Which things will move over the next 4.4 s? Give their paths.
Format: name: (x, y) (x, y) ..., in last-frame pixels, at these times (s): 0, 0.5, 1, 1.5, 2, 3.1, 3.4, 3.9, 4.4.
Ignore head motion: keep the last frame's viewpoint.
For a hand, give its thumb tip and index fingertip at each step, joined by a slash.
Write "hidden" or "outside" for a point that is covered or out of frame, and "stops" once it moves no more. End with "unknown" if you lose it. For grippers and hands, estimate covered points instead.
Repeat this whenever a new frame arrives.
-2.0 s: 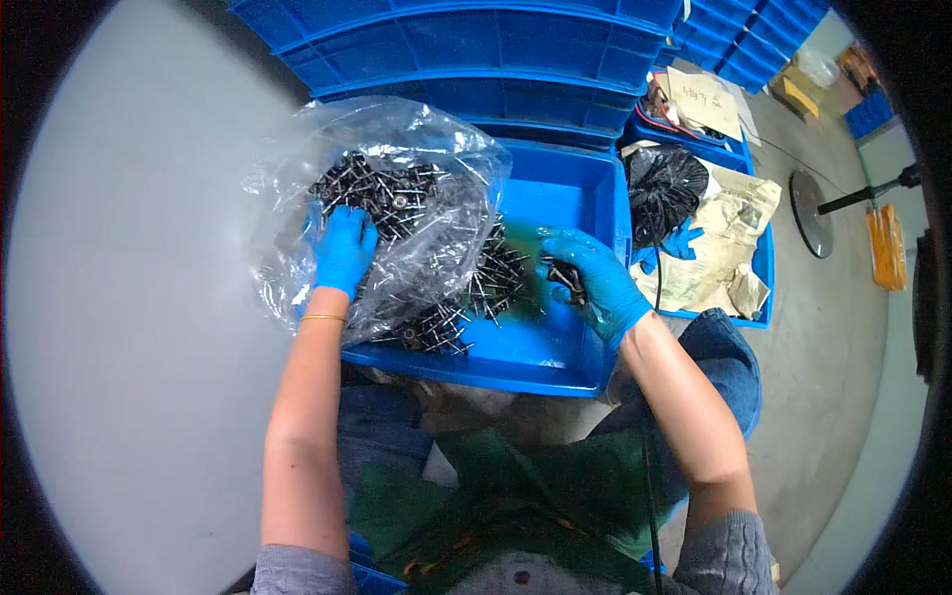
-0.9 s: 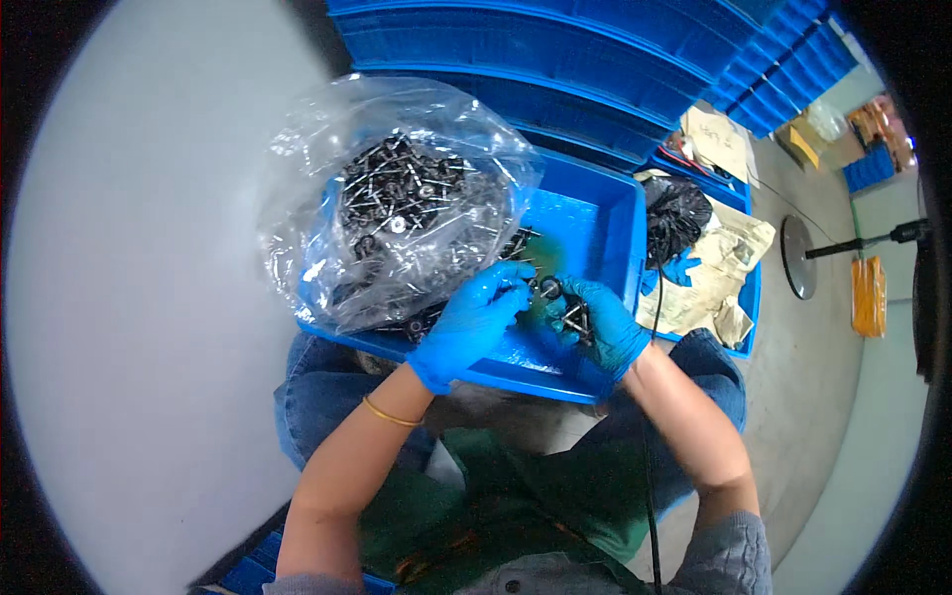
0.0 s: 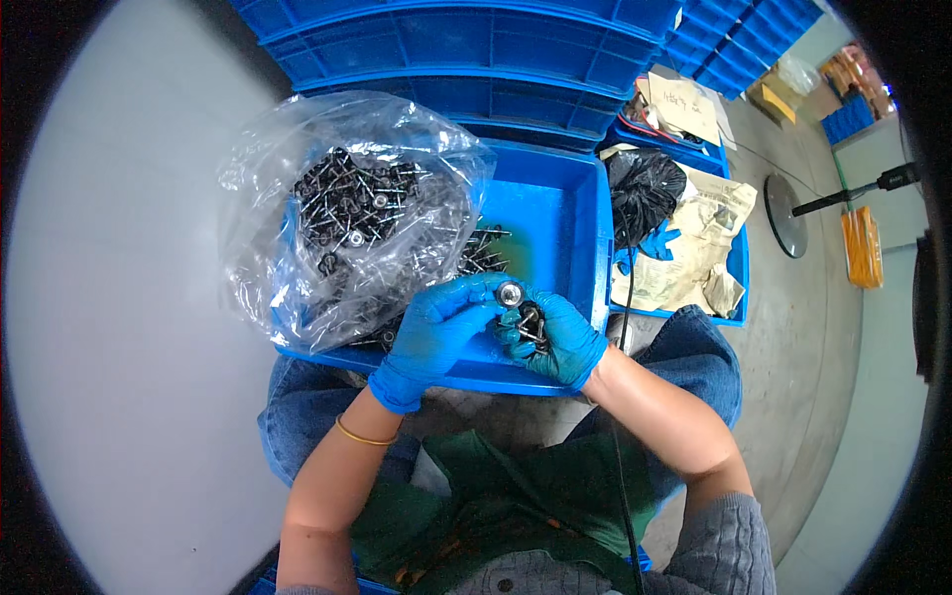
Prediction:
handful of dark metal shaft parts: (530, 326) (523, 334) (547, 258) (546, 281) (544, 308) (539, 330) (542, 330) (525, 325) (533, 311)
metal shaft with round head: (510, 295) (504, 306) (428, 273) hidden hidden hidden hidden hidden hidden
metal shaft with round head: hidden hidden hidden hidden (509, 281) (515, 299) (516, 293) (493, 275) (482, 296)
left hand: (496, 310)/(504, 285) (490, 301)/(501, 296) (445, 281)/(452, 272) (457, 307)/(462, 267) (477, 286)/(488, 274) (499, 302)/(505, 295) (507, 312)/(512, 288) (476, 283)/(492, 279) (494, 332)/(505, 298)
right hand: (513, 282)/(498, 296) (504, 291)/(489, 307) (534, 219)/(519, 227) (500, 233)/(500, 234) (526, 268)/(511, 285) (518, 294)/(508, 310) (523, 288)/(513, 304) (514, 283)/(508, 272) (498, 303)/(492, 296)

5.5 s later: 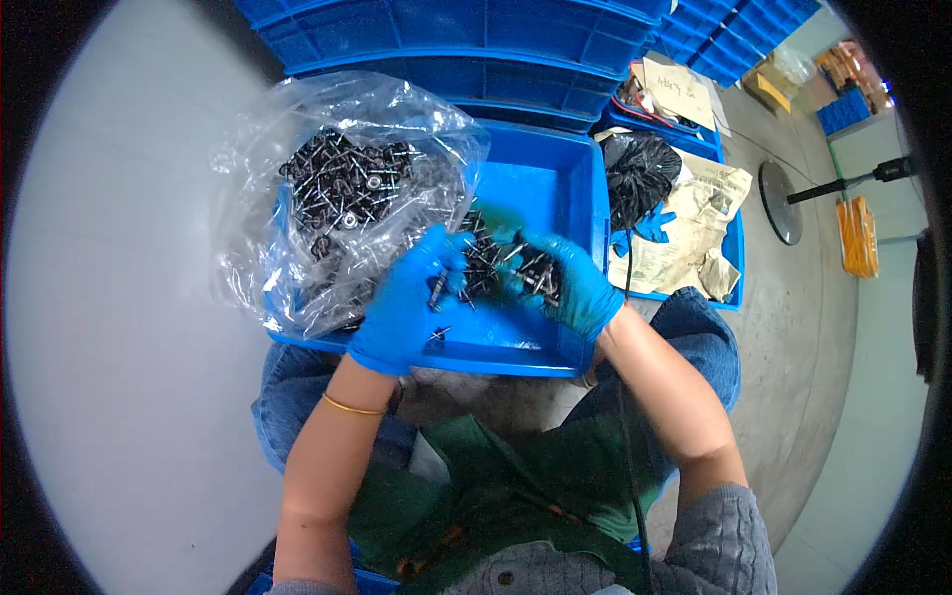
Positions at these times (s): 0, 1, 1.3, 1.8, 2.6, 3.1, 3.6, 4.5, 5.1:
handful of dark metal shaft parts: (538, 275) hidden hidden (527, 296) (532, 313) (539, 272) (533, 284) (521, 308) (521, 309)
metal shaft with round head: hidden hidden hidden hidden (507, 285) (501, 275) (494, 265) stops
small bunch of metal shaft parts: (437, 290) (425, 273) (425, 275) hidden hidden hidden hidden hidden hidden
left hand: (459, 276)/(469, 250) (441, 276)/(445, 231) (444, 275)/(451, 231) (458, 264)/(466, 245) (496, 274)/(502, 276) (486, 279)/(491, 275) (481, 270)/(488, 268) (463, 264)/(478, 265) (458, 258)/(478, 267)
right hand: (527, 235)/(500, 240) (454, 280)/(459, 275) (464, 304)/(467, 299) (501, 269)/(496, 282) (514, 270)/(499, 287) (503, 272)/(496, 266) (495, 286)/(488, 250) stops

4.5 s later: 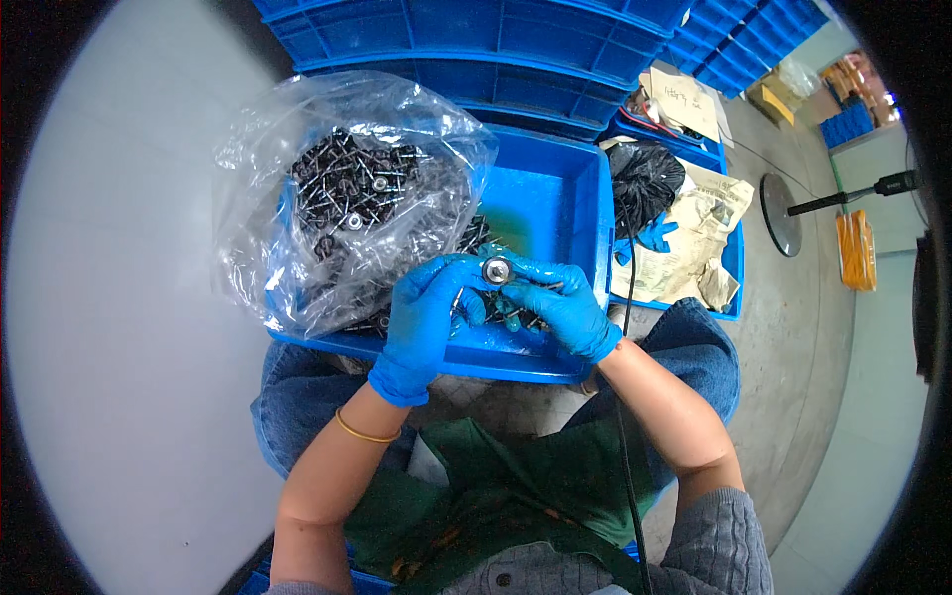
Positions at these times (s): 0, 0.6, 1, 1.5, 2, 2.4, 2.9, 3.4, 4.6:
handful of dark metal shaft parts: (525, 315) (525, 316) (531, 301) (522, 313) (535, 296) (539, 296) (537, 296) (533, 298) hidden
left hand: (469, 270)/(484, 271) (464, 263)/(484, 274) (484, 270)/(493, 272) (490, 283)/(502, 263) (489, 287)/(504, 260) (487, 282)/(503, 261) (489, 280)/(501, 264) (480, 272)/(486, 271) (435, 252)/(446, 237)
right hand: (507, 291)/(494, 259) (505, 292)/(491, 260) (497, 303)/(485, 268) (506, 288)/(492, 265) (503, 292)/(492, 269) (503, 297)/(495, 269) (500, 296)/(494, 266) (521, 262)/(508, 241) (487, 297)/(481, 285)

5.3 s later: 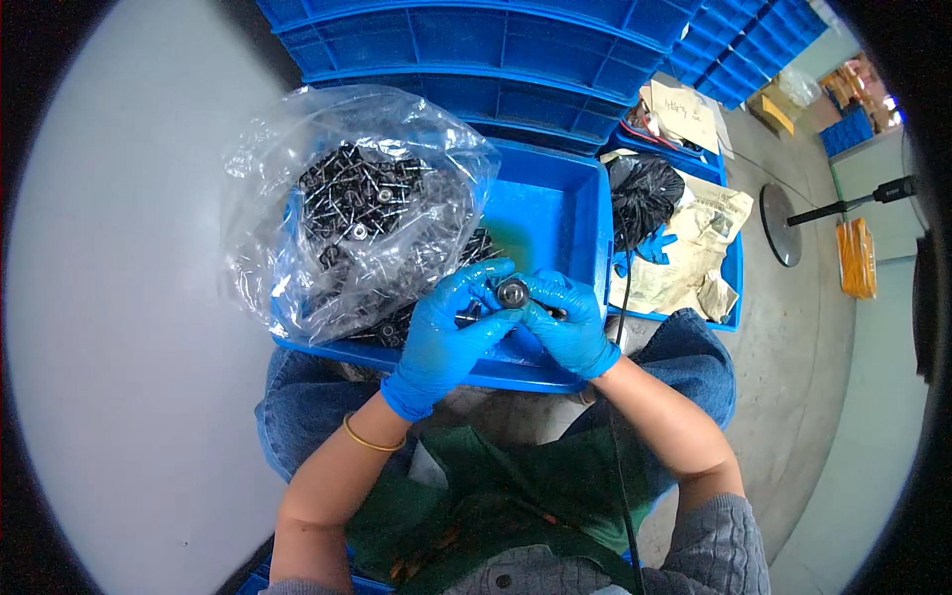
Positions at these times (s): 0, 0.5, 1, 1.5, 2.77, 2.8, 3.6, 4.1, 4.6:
handful of dark metal shaft parts: (553, 312) (547, 298) (550, 299) (547, 309) hidden hidden hidden (543, 304) (547, 289)
metal shaft with round head: (512, 293) (497, 284) (488, 302) (484, 297) (451, 296) (450, 296) hidden hidden hidden
metal shaft with round head: hidden hidden hidden hidden hidden hidden (516, 298) (511, 290) (495, 279)
small bunch of metal shaft parts: (469, 314) (470, 319) (471, 324) (469, 322) (440, 305) (438, 305) (456, 309) (469, 311) (467, 320)
left hand: (515, 316)/(501, 260) (480, 287)/(485, 283) (485, 328)/(504, 294) (482, 296)/(495, 304) (444, 279)/(460, 277) (446, 278)/(461, 275) (497, 304)/(510, 286) (507, 308)/(505, 268) (486, 301)/(490, 287)
right hand: (516, 309)/(510, 284) (508, 302)/(505, 270) (510, 301)/(499, 288) (526, 269)/(510, 278) (497, 317)/(500, 313) (492, 315)/(494, 310) (518, 306)/(511, 287) (510, 309)/(503, 291) (506, 292)/(503, 275)

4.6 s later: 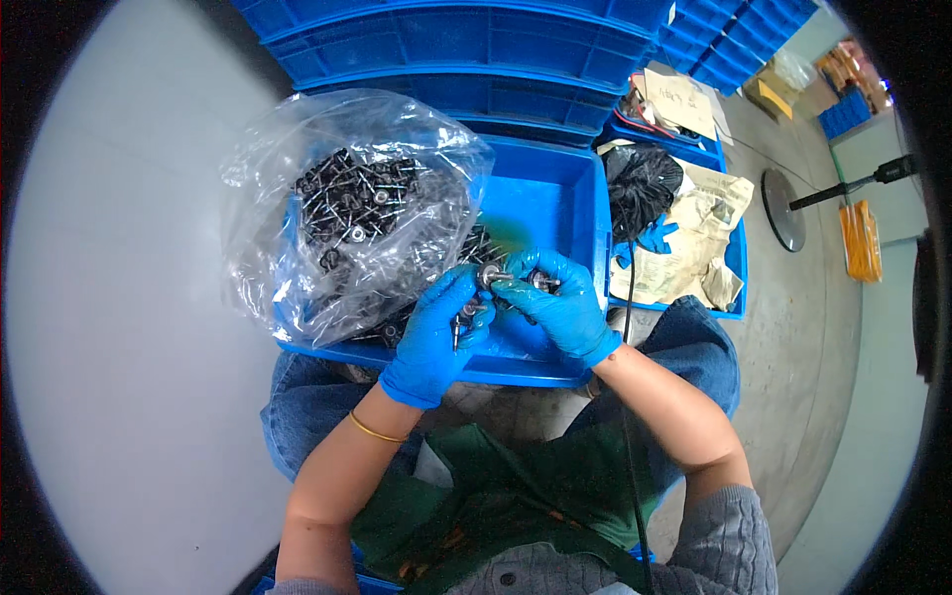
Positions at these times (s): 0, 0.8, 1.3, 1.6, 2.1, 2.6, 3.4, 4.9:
handful of dark metal shaft parts: (543, 283) (532, 314) (533, 316) (532, 296) (700, 256) hidden hidden hidden
metal shaft with round head: (491, 275) (487, 295) (489, 292) (488, 289) hidden hidden hidden hidden
small bunch of metal shaft parts: (464, 317) (468, 320) (470, 318) (469, 316) (440, 312) (398, 308) (395, 292) hidden
left hand: (482, 297)/(486, 283) (493, 329)/(502, 311) (492, 331)/(504, 306) (485, 333)/(499, 298) (451, 295)/(452, 269) (402, 270)/(416, 275) (396, 258)/(410, 255) (502, 282)/(510, 283)
right hand: (502, 287)/(498, 271) (508, 282)/(495, 279) (504, 291)/(489, 282) (492, 310)/(481, 273) (712, 213)/(662, 197) (681, 387)/(677, 385) (671, 358)/(666, 358) (525, 254)/(512, 274)

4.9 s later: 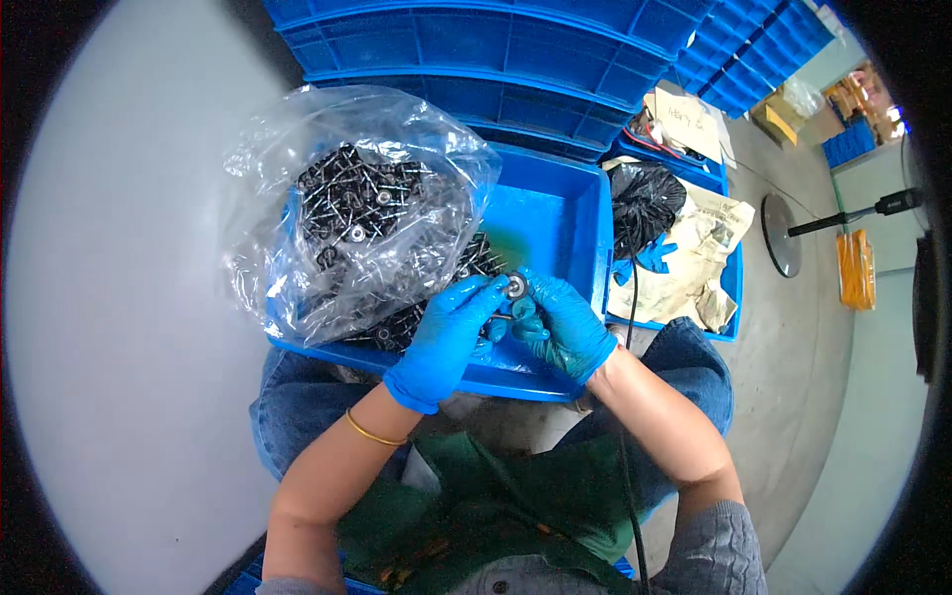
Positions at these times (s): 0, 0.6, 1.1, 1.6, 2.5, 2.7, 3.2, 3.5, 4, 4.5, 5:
metal shaft with round head: hidden hidden hidden hidden hidden hidden (525, 284) (511, 294) (509, 317) (521, 294) (521, 294)
small bunch of metal shaft parts: hidden hidden hidden hidden (436, 296) (447, 292) (465, 304) (476, 311) hidden hidden hidden
left hand: (503, 294)/(511, 295) (492, 296)/(496, 295) (489, 293)/(493, 294) (488, 294)/(492, 302) (436, 263)/(451, 269) (449, 256)/(461, 263) (505, 297)/(514, 277) (516, 306)/(516, 280) (502, 301)/(508, 300) (505, 305)/(511, 291) (508, 304)/(514, 292)
right hand: (528, 267)/(514, 286) (515, 305)/(500, 268) (522, 306)/(500, 268) (529, 303)/(506, 264) (471, 297)/(470, 277) (474, 304)/(465, 293) (539, 279)/(517, 282) (525, 288)/(504, 290) (514, 296)/(501, 302) (526, 283)/(510, 292) (525, 283)/(509, 291)

